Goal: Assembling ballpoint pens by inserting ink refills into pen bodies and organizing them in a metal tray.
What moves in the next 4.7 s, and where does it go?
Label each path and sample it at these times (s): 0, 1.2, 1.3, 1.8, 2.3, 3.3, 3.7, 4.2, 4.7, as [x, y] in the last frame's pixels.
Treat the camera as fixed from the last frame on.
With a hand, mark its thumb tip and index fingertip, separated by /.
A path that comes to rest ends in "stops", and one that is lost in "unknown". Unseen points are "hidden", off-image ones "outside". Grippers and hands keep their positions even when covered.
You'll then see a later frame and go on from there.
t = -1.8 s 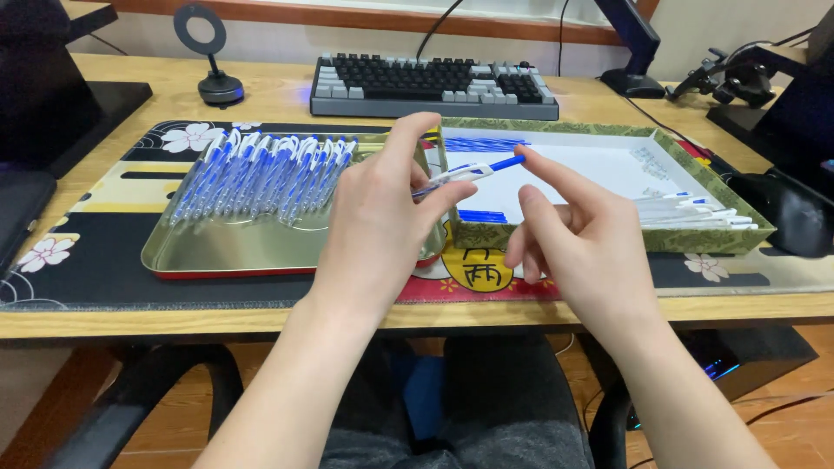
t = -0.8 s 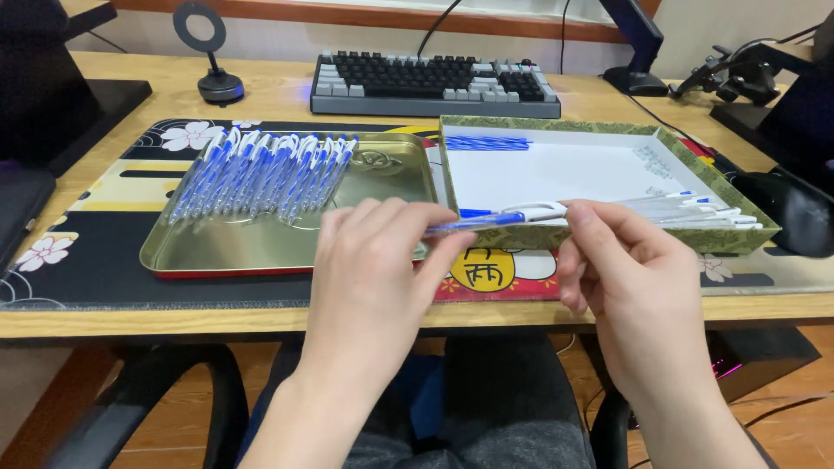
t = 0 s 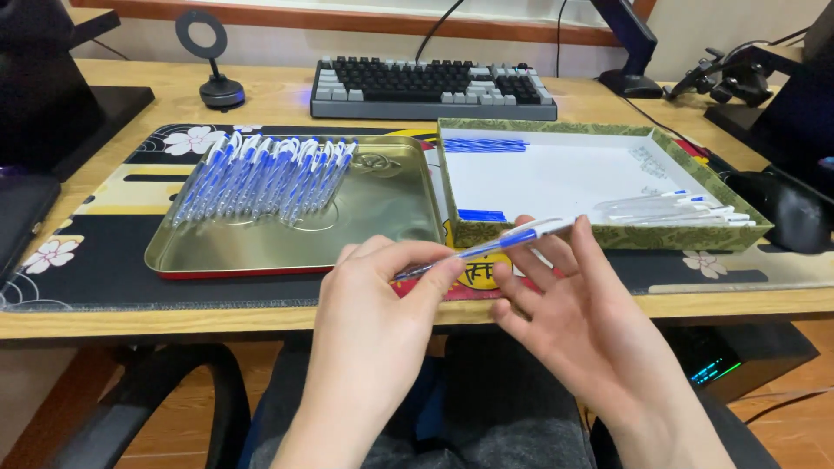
blue and white ballpoint pen: [480, 250] [460, 216] [479, 217] [474, 210] [478, 215] [476, 208] [486, 213] [496, 217] [476, 211]
left hand: [456, 260]/[459, 259] [430, 202]/[453, 200] [394, 188]/[453, 198] [375, 183]/[441, 195] [455, 217]/[478, 206] [448, 212]/[415, 176] [450, 221]/[404, 173] [473, 223]/[458, 193] [470, 218]/[476, 206]
right hand: [577, 221]/[520, 223] [513, 230]/[497, 239] [514, 230]/[500, 230] [510, 205]/[481, 204] [507, 206]/[478, 210] [514, 203]/[496, 205] [521, 204]/[496, 212] [525, 203]/[497, 215] [513, 200]/[488, 211]

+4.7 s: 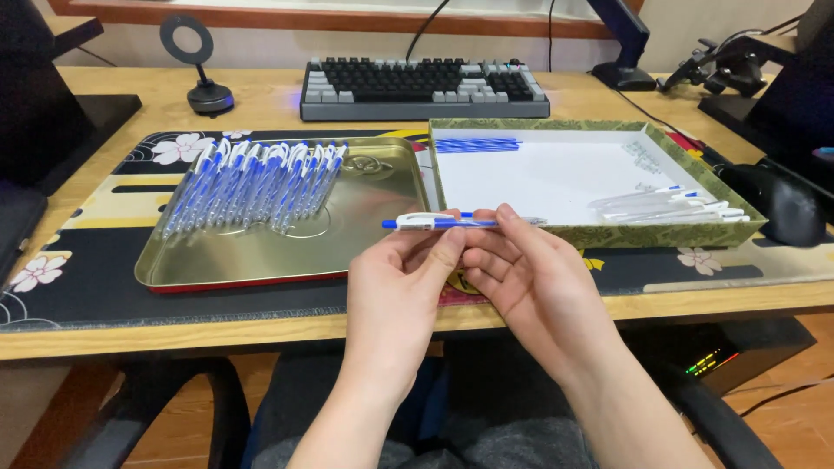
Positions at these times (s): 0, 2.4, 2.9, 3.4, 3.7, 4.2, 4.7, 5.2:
blue and white ballpoint pen: [464, 223] [257, 178] stops
left hand: [457, 231]/[465, 216] [250, 83]/[239, 108] outside outside [406, 264]/[432, 245] [412, 296]/[431, 287] [402, 295]/[424, 289] [405, 294]/[424, 288]

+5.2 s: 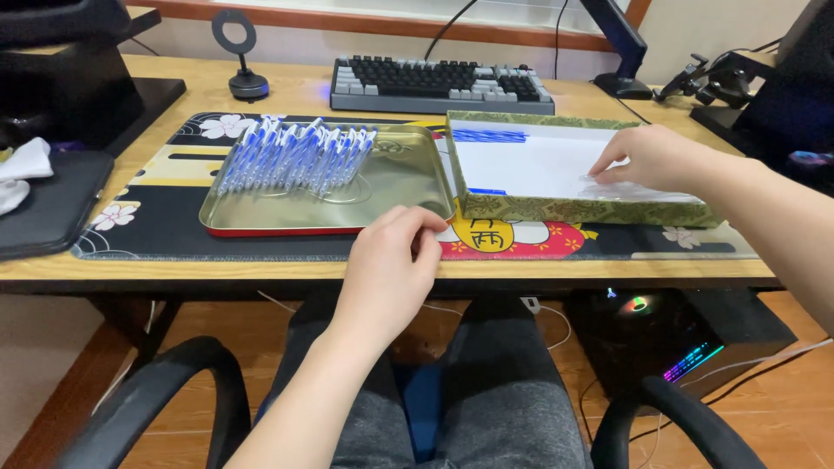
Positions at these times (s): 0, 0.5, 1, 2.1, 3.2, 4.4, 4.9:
clear pen body with white clip: [632, 189] [486, 131] [436, 172] [445, 176] [443, 206] [431, 203] [418, 187]
left hand: [431, 231]/[445, 231] [458, 134]/[496, 153] [448, 174]/[455, 191] [465, 182]/[460, 171] [460, 205]/[458, 198] [451, 203]/[441, 193] [437, 188]/[429, 181]
right hand: [596, 177]/[592, 180] [513, 126]/[523, 114] [612, 133]/[612, 152] [625, 143]/[628, 151] [501, 185]/[495, 206] [477, 301]/[464, 280] [487, 271]/[490, 257]

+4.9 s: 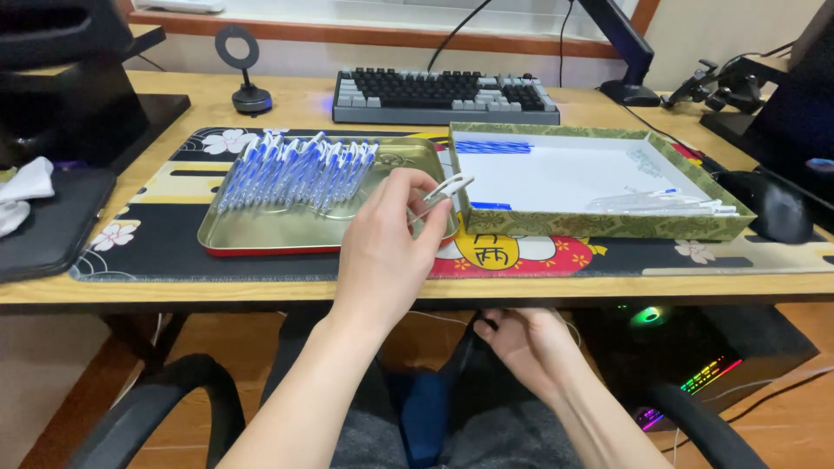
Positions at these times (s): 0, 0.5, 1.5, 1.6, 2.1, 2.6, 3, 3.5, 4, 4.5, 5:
clear pen body with white clip: [425, 206] [427, 188] [422, 200] [424, 195] [421, 193] [425, 193] [454, 180] [465, 187] [431, 178] [421, 188] [429, 194]
thin blue ink refill: hidden hidden hidden hidden hidden [547, 102] [621, 115] [587, 109] [429, 182] [418, 192] [426, 200]
blue pen plunger: hidden hidden hidden hidden hidden hidden hidden hidden hidden [501, 206] [518, 148]
left hand: [445, 207]/[435, 200] [444, 187]/[432, 181] [443, 195]/[432, 189] [446, 192]/[433, 187] [442, 191]/[439, 181] [446, 190]/[445, 185] [481, 176]/[472, 182] [493, 187]/[482, 185] [460, 172]/[453, 177] [448, 180]/[443, 179] [453, 189]/[460, 160]
right hand: [497, 289]/[500, 274] [505, 290]/[495, 277] [485, 151]/[482, 147] [488, 149]/[490, 152] [496, 154]/[506, 151] [547, 104]/[536, 91] [599, 118]/[591, 115] [585, 103]/[563, 110] [663, 117]/[664, 136] [493, 197]/[493, 202] [521, 153]/[518, 156]

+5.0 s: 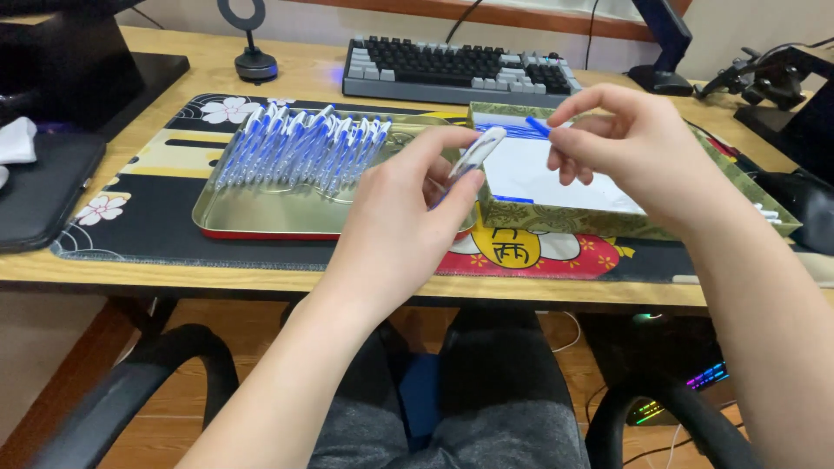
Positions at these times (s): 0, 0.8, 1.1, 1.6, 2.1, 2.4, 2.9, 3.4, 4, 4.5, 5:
clear pen body with white clip: [448, 182] [469, 233] [477, 242] [477, 237] [486, 240] [487, 236] [483, 231] [474, 219] [468, 208] [449, 222] [447, 220]
blue pen plunger: [550, 134] [575, 179] [562, 193] [565, 177] [580, 178] [581, 183] [554, 191] [537, 196] [524, 180] [504, 197] [504, 199]
left hand: [477, 179]/[486, 145] [522, 213]/[530, 195] [550, 215]/[532, 217] [531, 208]/[527, 212] [543, 211]/[549, 207] [549, 213]/[551, 206] [541, 208]/[542, 208] [508, 218]/[517, 196] [509, 201]/[505, 187] [494, 216]/[463, 188] [495, 218]/[466, 208]
right hand: [553, 141]/[549, 143] [590, 157]/[558, 174] [568, 165]/[538, 193] [599, 156]/[569, 161] [620, 144]/[594, 156] [611, 150]/[588, 171] [579, 167]/[572, 167] [564, 175]/[557, 186] [566, 206]/[541, 169] [554, 221]/[520, 185] [560, 224]/[523, 193]

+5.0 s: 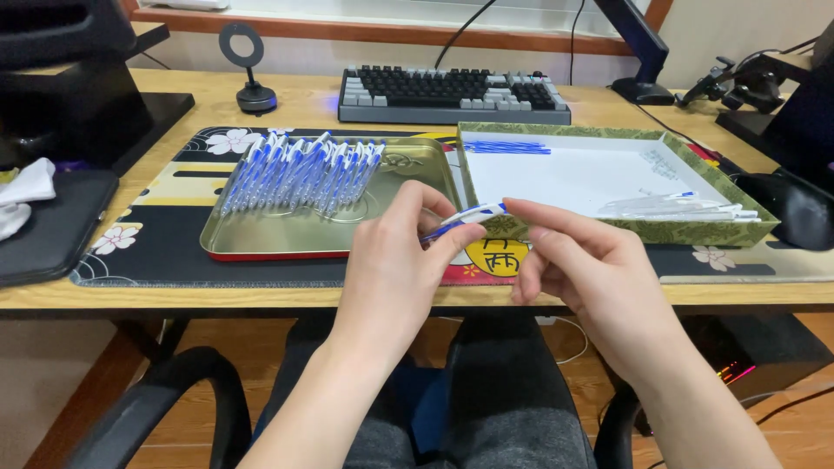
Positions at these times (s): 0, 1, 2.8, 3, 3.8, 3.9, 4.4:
blue pen plunger: [485, 211] [497, 198] hidden hidden hidden hidden hidden
clear pen body with white clip: hidden hidden hidden [695, 219] [635, 118] [606, 95] [480, 122]
left hand: [477, 229]/[450, 221] [474, 222]/[459, 214] [377, 178]/[382, 181] [381, 181]/[386, 186] [399, 195]/[401, 199] [396, 193]/[400, 197] [459, 136]/[467, 154]
right hand: [537, 232]/[503, 204] [543, 227]/[512, 188] unknown

